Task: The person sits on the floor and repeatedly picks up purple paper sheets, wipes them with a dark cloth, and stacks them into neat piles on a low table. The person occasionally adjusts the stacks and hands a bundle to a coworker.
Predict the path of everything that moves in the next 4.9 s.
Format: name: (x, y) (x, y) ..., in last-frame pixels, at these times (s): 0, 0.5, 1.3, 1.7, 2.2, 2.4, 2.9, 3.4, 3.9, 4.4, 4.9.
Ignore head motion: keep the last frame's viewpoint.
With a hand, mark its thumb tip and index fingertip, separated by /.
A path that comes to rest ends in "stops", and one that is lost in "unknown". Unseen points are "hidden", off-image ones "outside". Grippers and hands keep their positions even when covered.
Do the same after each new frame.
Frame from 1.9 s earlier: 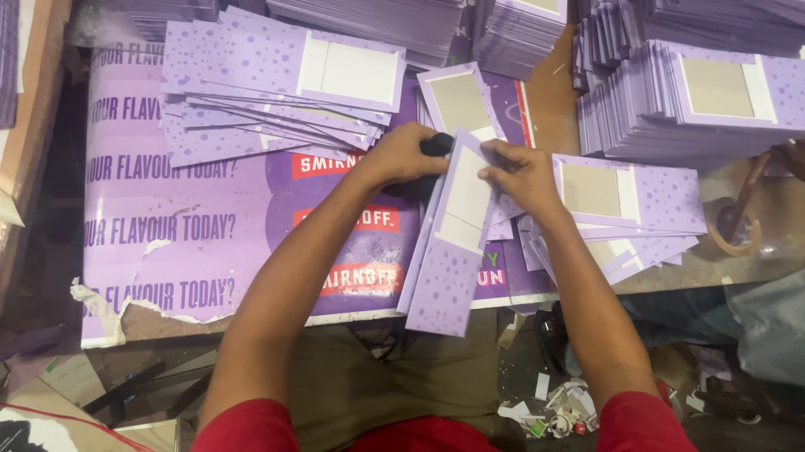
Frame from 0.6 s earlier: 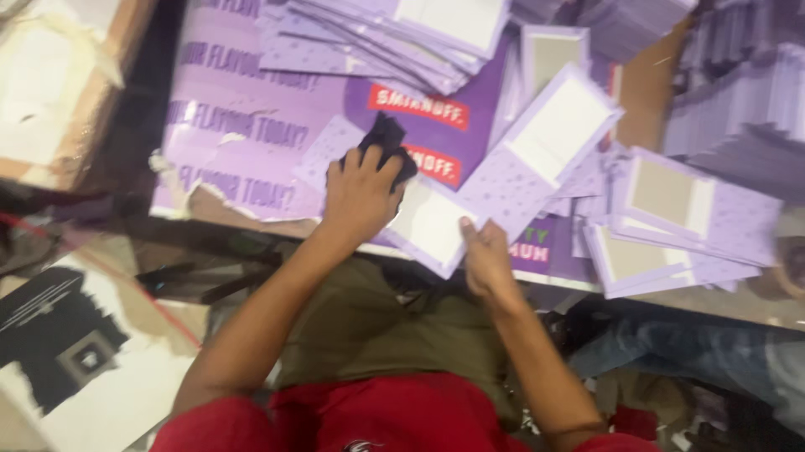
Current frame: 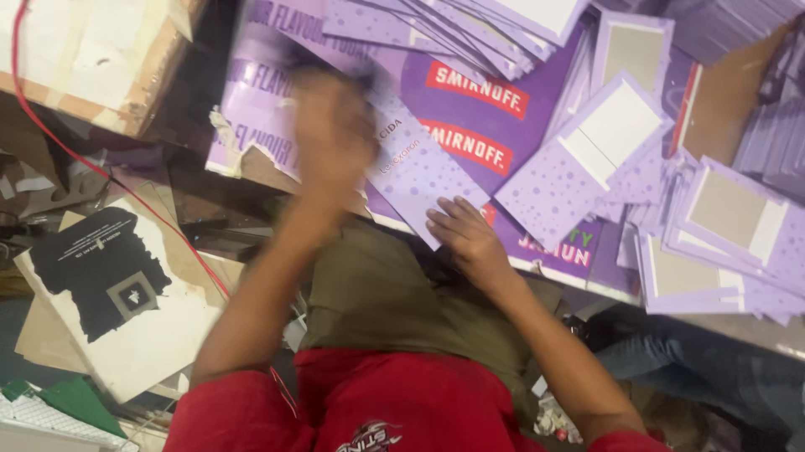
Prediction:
black cloth: (330, 82) (341, 80) (268, 60) (268, 35) (414, 119) (310, 70) (259, 57) (355, 102) (276, 49) (281, 49) (284, 52)
purple sheet with white panel: (396, 157) (388, 154) outside outside outside outside outside outside hidden hidden hidden
purple sheet with white panel: (584, 163) (584, 163) (584, 163) (573, 124) (449, 183) (454, 161) (440, 160) (412, 155) outside outside outside
purple sheet with grey panel: (629, 69) (629, 69) (629, 69) (629, 69) (629, 69) (629, 69) (629, 69) (629, 69) (629, 69) (624, 108) (585, 138)
left hand: (363, 128)/(351, 113) (382, 99)/(381, 80) (292, 72)/(276, 54) (283, 56)/(269, 41) (428, 155)/(429, 128) (371, 105)/(359, 77) (273, 49)/(253, 33) (376, 139)/(371, 121) (313, 79)/(298, 63) (313, 80)/(299, 64) (314, 76)/(301, 57)
right hand: (450, 236)/(436, 223) (452, 236)/(436, 222) (584, 69)/(635, 28) (615, 114)/(644, 98) (526, 195)/(528, 190) (522, 188)/(526, 184) (516, 207)/(517, 197) (480, 216)/(469, 209) (609, 2)/outside (612, 70)/(658, 65) (620, 181)/(630, 169)

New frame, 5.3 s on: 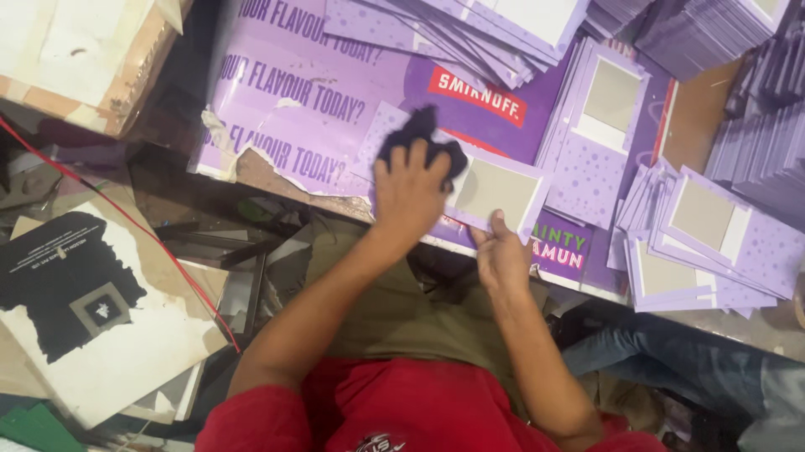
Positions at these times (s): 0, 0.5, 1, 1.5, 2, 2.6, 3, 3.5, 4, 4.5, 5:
black cloth: (421, 144) (273, 76) (417, 155) (329, 99) (273, 77) (278, 77) (279, 76) (282, 80) (277, 78) (351, 96) (442, 191)
purple sheet with grey panel: (450, 176) (396, 147) (415, 176) (418, 169) (425, 149) outside stops
purple sheet with grey panel: (595, 134) (595, 134) (595, 134) (595, 134) (595, 134) (595, 134) (598, 119) (583, 139) (581, 141) (435, 170) (391, 193)
left hand: (440, 182)/(439, 157) (282, 76)/(270, 61) (448, 198)/(446, 169) (374, 133)/(372, 111) (298, 96)/(286, 77) (291, 88)/(279, 71) (300, 90)/(284, 74) (304, 95)/(287, 79) (289, 86)/(273, 71) (381, 129)/(373, 107) (449, 204)/(451, 182)
right hand: (498, 208)/(506, 193) (470, 182)/(478, 163) (516, 214)/(484, 205) (495, 217)/(497, 207) (545, 157)/(533, 148) (606, 57)/(623, 39) (599, 113)/(632, 57) (597, 131)/(643, 87) (640, 152)/(657, 149) (508, 205)/(502, 193) (473, 222)/(465, 213)

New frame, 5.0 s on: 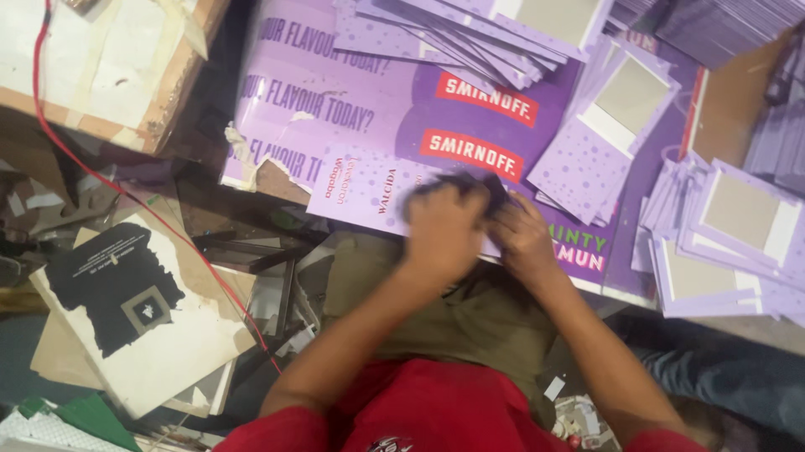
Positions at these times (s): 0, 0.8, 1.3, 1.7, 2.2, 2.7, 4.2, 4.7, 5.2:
black cloth: (459, 195) (378, 124) (276, 100) (282, 93) (279, 104) (337, 107) (268, 88) (270, 82) (274, 85)
purple sheet with grey panel: (409, 198) (405, 180) outside outside stops
purple sheet with grey panel: (606, 128) (606, 128) (606, 128) (603, 124) (532, 155) (460, 178) (510, 82) outside outside
left hand: (467, 206)/(468, 185) (386, 154)/(390, 138) (303, 119)/(288, 101) (308, 118)/(292, 102) (312, 119)/(295, 99) (386, 140)/(378, 98) (307, 122)/(292, 88) (314, 118)/(298, 83) (315, 120)/(299, 84)
right hand: (494, 224)/(485, 215) (513, 224)/(492, 210) (594, 17)/outside (630, 125)/(680, 52) (615, 170)/(611, 163) (554, 215)/(542, 203) (574, 128)/(574, 126) (632, 73)/(665, 33) (618, 116)/(654, 47)

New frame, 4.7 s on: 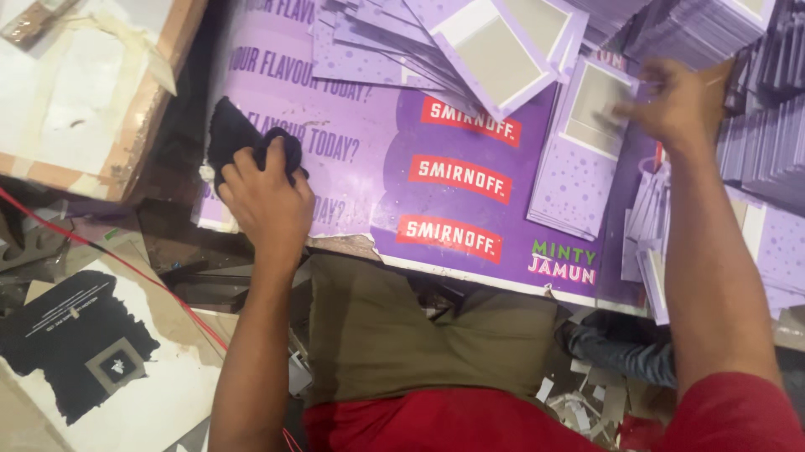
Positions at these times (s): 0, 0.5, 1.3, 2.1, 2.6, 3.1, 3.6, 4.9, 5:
black cloth: (249, 142) (254, 145) (257, 147) (298, 200) (319, 250) (410, 182) (360, 197) (260, 155) (264, 155)
purple sheet with grey panel: (584, 148) (585, 153) (591, 159) (616, 224) (466, 245) (465, 253) (393, 269) (516, 65) (522, 63)
left hand: (299, 174)/(279, 141) (299, 176)/(280, 142) (299, 180)/(279, 146) (316, 212)/(296, 178) (351, 259)/(335, 234) (431, 222)/(423, 196) (385, 251)/(379, 220) (292, 192)/(272, 166) (293, 190)/(271, 164)
right hand: (611, 106)/(638, 67) (599, 145)/(627, 78) (604, 158)/(656, 73) (703, 242)/(677, 210) (521, 275)/(512, 257) (511, 272)/(502, 257) (478, 282)/(462, 270) (552, 107)/(571, 86) (584, 120)/(646, 74)

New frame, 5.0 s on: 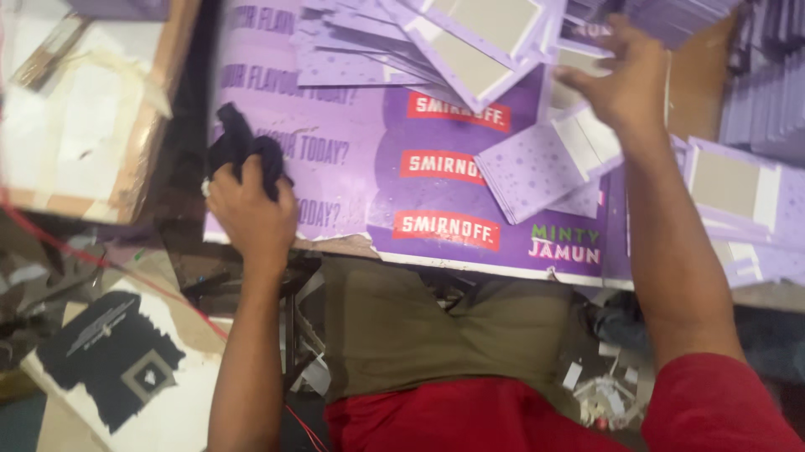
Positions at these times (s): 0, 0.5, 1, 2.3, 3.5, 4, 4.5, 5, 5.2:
black cloth: (245, 148) (253, 141) (250, 142) (201, 186) (357, 211) (390, 215) (239, 168) (249, 160) (250, 160)
purple sheet with white panel: (560, 157) (571, 142) (632, 123) (517, 173) (391, 252) (386, 249) (482, 32) outside outside
left hand: (278, 180)/(254, 156) (280, 177)/(258, 155) (279, 180)/(257, 157) (201, 201)/(150, 203) (384, 237)/(369, 203) (402, 235)/(403, 205) (276, 184)/(253, 163) (279, 179)/(256, 158) (279, 179)/(258, 158)
right hand: (562, 78)/(620, 23) (598, 141)/(654, 103) (692, 105)/(684, 95) (611, 200)/(605, 178) (485, 248)/(456, 234) (486, 246)/(468, 237) (543, 54)/(552, 42) (611, 110)/(660, 72) (613, 106)/(651, 68)

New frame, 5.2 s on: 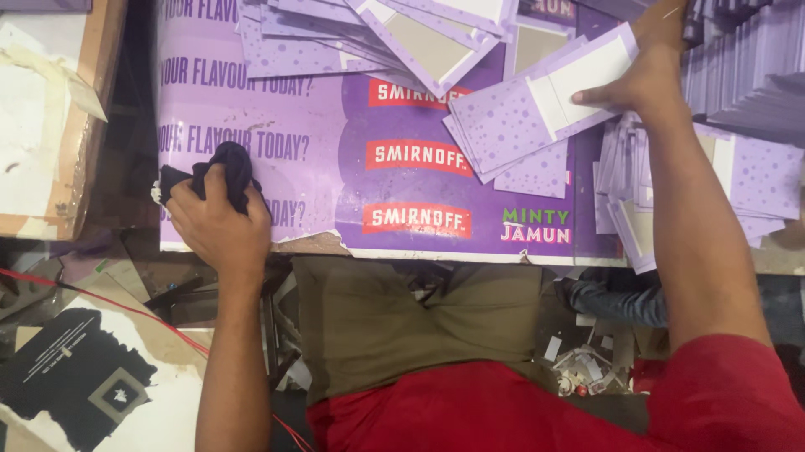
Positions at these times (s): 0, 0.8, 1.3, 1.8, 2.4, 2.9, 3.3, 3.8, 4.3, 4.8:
black cloth: (214, 173) (219, 173) (219, 152) (351, 181) (422, 163) (422, 163) (422, 163) (422, 163) (422, 163) (421, 150)
purple sheet with white panel: (543, 100) (671, 86) (666, 72) (557, 178) (518, 180) (615, 143) (558, 156) (554, 168) (639, 81) (599, 97)
purple sheet with white panel: hidden hidden hidden hidden (505, 274) (537, 219) (535, 249) (526, 260) (557, 175) (561, 187)
left hand: (248, 189)/(224, 170) (250, 188)/(226, 169) (247, 182)/(222, 163) (363, 216)/(366, 180) (501, 262)/(548, 211) (587, 133)/(592, 102) (549, 167)/(563, 151) (521, 167)/(549, 151) (591, 83)/(617, 28) (514, 168)/(490, 143)
right hand: (584, 95)/(619, 55) (782, 65)/(759, 55) (791, 75)/(760, 62) (581, 253)/(584, 250) (531, 269)/(513, 248) (539, 267)/(520, 233) (537, 260)/(540, 217) (530, 213)/(529, 185) (504, 234)/(552, 173) (531, 275)/(552, 234)

